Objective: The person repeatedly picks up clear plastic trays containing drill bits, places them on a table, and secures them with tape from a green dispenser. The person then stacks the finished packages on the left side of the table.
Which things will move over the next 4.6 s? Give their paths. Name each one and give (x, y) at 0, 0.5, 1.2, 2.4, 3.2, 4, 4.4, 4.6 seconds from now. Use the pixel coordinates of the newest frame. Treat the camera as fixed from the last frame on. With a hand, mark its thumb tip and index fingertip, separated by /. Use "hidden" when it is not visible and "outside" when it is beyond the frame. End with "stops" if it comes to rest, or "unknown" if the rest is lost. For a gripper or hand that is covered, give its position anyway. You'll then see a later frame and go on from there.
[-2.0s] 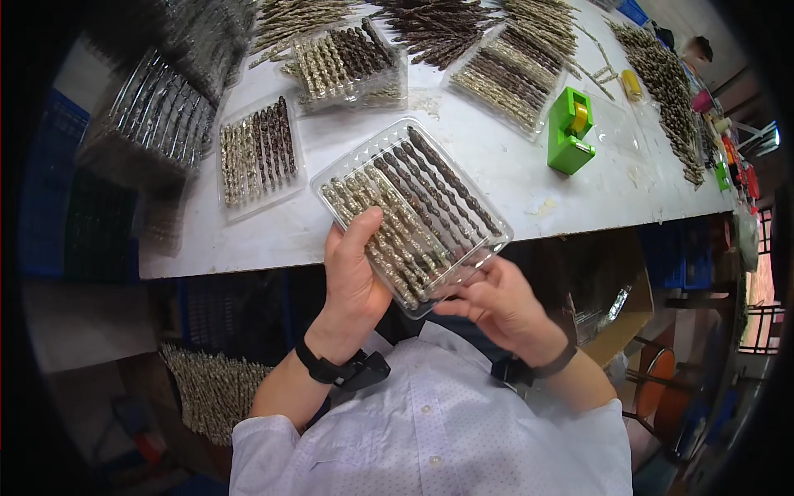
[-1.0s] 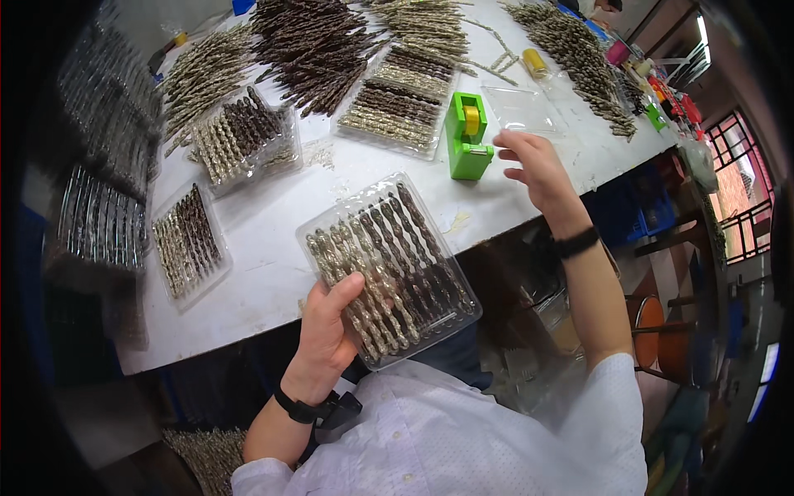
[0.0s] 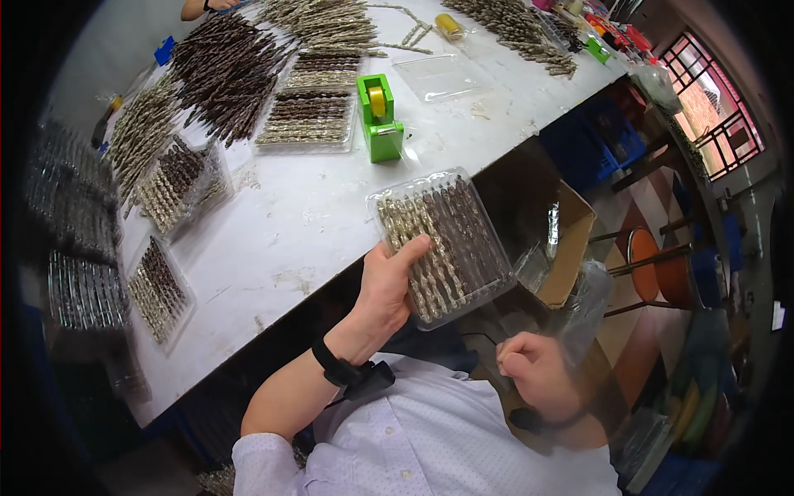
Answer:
clear tray of gold and brown drill bits: (440, 247) (439, 240) (439, 243) (427, 241) (410, 271) (436, 320) (427, 339) (404, 344)
left hand: (427, 238)/(431, 228) (421, 232)/(428, 222) (414, 236)/(423, 226) (414, 244)/(419, 223) (408, 291)/(411, 276) (411, 355)/(417, 338) (412, 373)/(415, 357) (407, 375)/(413, 361)
right hand: (504, 361)/(502, 359) (475, 336)/(473, 337) (447, 262)/(440, 242) (437, 205)/(418, 188) (387, 171)/(393, 180) (433, 318)/(433, 310) (436, 328)/(418, 303) (449, 338)/(423, 308)

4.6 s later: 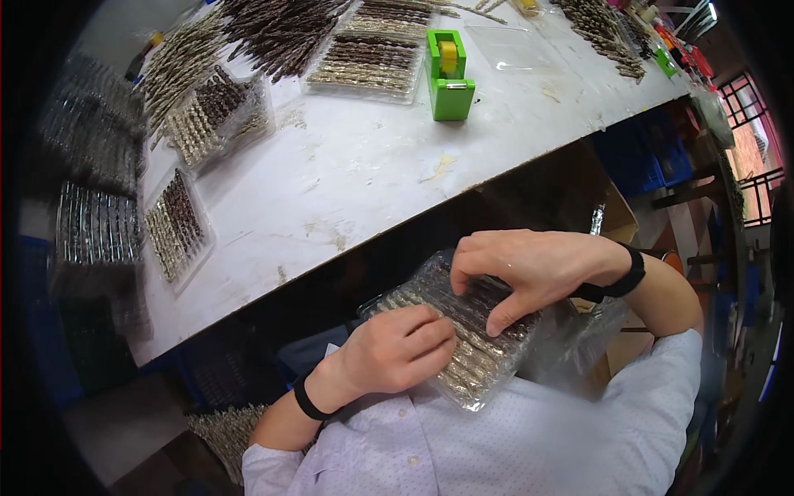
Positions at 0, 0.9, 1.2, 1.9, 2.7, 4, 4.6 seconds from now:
clear tray of gold and brown drill bits: (462, 330) (167, 292) (54, 246) (86, 210) (68, 237) stops
clear tray of gold and brown drill bits: (177, 227) (177, 227) (177, 227) (177, 227) (177, 227) (200, 262) (208, 261)
clear plastic lid: (515, 51) (515, 51) (515, 51) (515, 51) (554, 19) (206, 242) (207, 256)
left hand: (434, 355)/(445, 341) (154, 337)/(115, 321) (40, 273)/(42, 273) (46, 280)/(50, 275) (196, 283)/(180, 264) (230, 310)/(200, 298) (232, 318)/(197, 306)
right hand: (488, 323)/(467, 285) (367, 229)/(365, 223) (352, 224)/(354, 221) (376, 217)/(374, 217) (583, 45)/(580, 41) (239, 202)/(240, 202) (239, 231)/(246, 216)

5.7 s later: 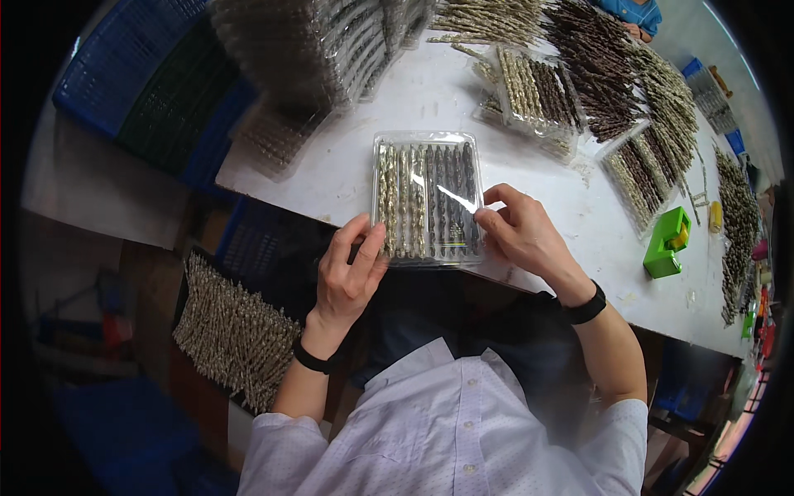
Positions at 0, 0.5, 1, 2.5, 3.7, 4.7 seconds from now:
clear tray of gold and brown drill bits: (427, 200) (429, 199) (427, 198) (533, 265) (566, 238) (580, 238)
clear plastic lid: (427, 197) (431, 197) (430, 196) (551, 271) (591, 248) (615, 256)
left hand: (379, 255)/(380, 224) (393, 264)/(397, 227) (401, 250)/(411, 225) (523, 266)/(532, 254) (556, 226)/(566, 223) (563, 226)/(573, 227)
right hand: (481, 215)/(485, 210) (481, 214)/(485, 213) (485, 222)/(491, 206) (575, 317)/(563, 303) (590, 315)/(585, 311) (566, 315)/(567, 301)

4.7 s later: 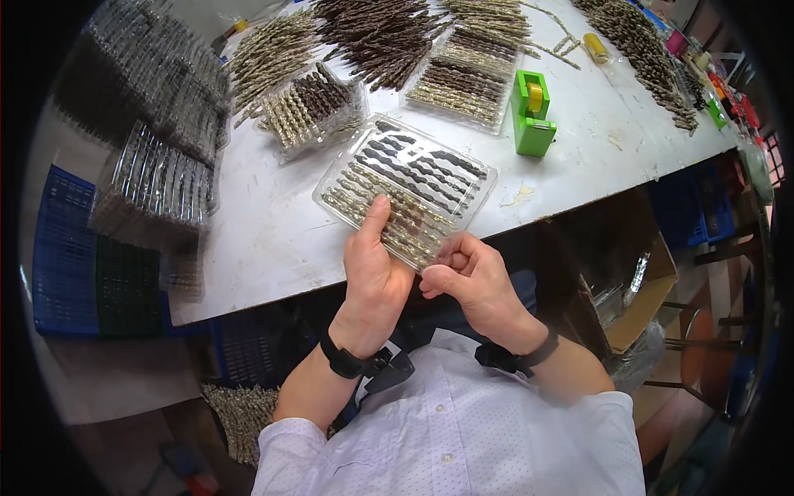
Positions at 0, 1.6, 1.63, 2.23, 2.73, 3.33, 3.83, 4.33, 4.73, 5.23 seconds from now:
clear tray of gold and brown drill bits: (404, 192) (538, 238) (538, 238) (536, 237) (532, 235) (532, 234) (534, 236) (515, 294) (513, 279) (528, 339)
clear plastic lid: (404, 192) (538, 238) (538, 238) (536, 237) (532, 235) (532, 234) (534, 236) (515, 294) (513, 279) (528, 339)
left hand: (378, 195)/(398, 186) (534, 225)/(542, 222) (534, 223)/(542, 222) (534, 226)/(543, 221) (534, 223)/(541, 220) (540, 227)/(546, 213) (532, 228)/(540, 214) (507, 305)/(519, 282) (504, 291)/(510, 274) (499, 340)/(505, 321)
right hand: (426, 270)/(431, 254) (558, 367)/(552, 368) (556, 366)/(550, 367) (542, 280)/(548, 258) (536, 260)/(540, 237) (583, 299)/(579, 259) (566, 207)/(556, 181) (585, 198)/(575, 191) (517, 171)/(523, 184) (523, 296)/(529, 302)

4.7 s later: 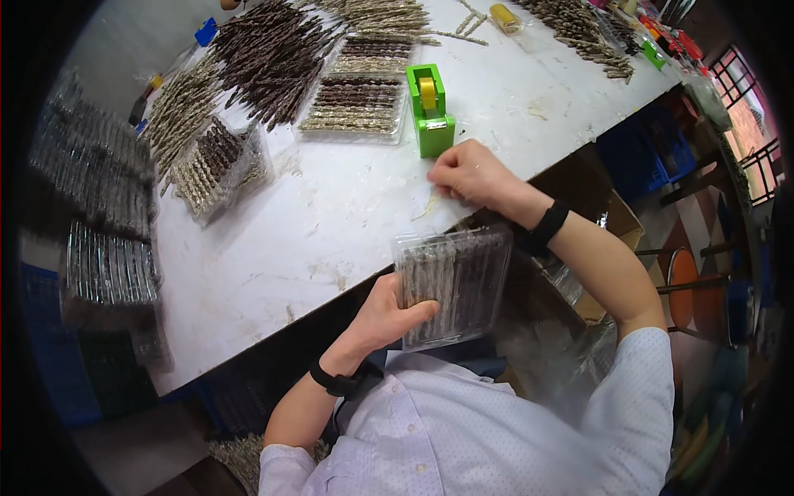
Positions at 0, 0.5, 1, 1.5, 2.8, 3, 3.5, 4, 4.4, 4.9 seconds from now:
clear tray of gold and brown drill bits: (452, 285) (475, 348) (449, 365) (386, 327) (78, 255) stops
clear plastic lid: (452, 285) (475, 348) (448, 365) (379, 332) (73, 259) (74, 256) (70, 265) hidden hidden hidden
left hand: (437, 306)/(442, 285) (434, 363)/(432, 345) (425, 396)/(433, 385) (329, 374)/(295, 361) (57, 284)/(57, 309) (57, 281)/(57, 303) (58, 321)/(59, 330) (216, 391)/(216, 389) (283, 350)/(282, 347) (287, 327)/(285, 326)
right hand: (429, 174)/(438, 185) (451, 312)/(462, 314) (428, 321)/(417, 291) (425, 233)/(405, 199) (382, 232)/(376, 220) (382, 232)/(377, 220) (381, 231)/(378, 220) (390, 212)/(391, 211) (409, 196)/(411, 204) (409, 227)/(412, 234)

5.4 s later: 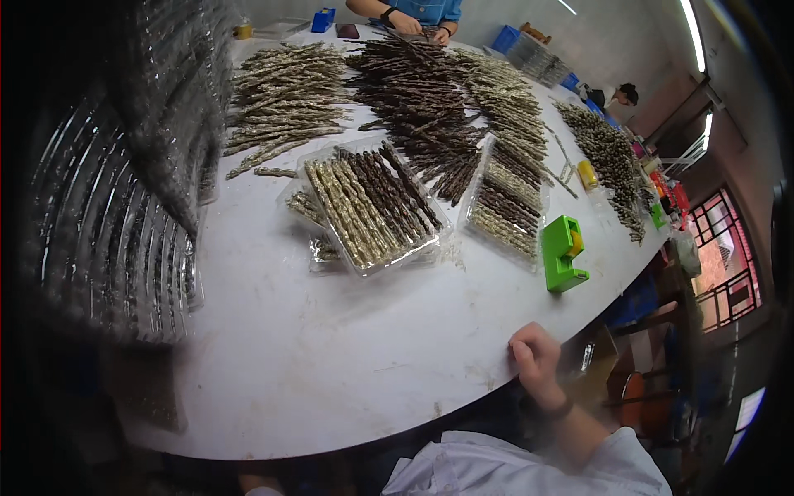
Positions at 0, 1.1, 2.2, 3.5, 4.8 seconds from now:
stack of clear plastic lids: hidden (391, 427) (523, 339) (530, 365) (507, 369)
left hand: (241, 386)/(236, 383) (359, 463)/(320, 417) (514, 403)/(480, 348) (517, 408)/(488, 360) (491, 405)/(471, 361)
right hand: (516, 342)/(517, 347) (500, 449)/(477, 433) (517, 388)/(512, 396) (553, 361)/(543, 369) (633, 236)/(632, 236)

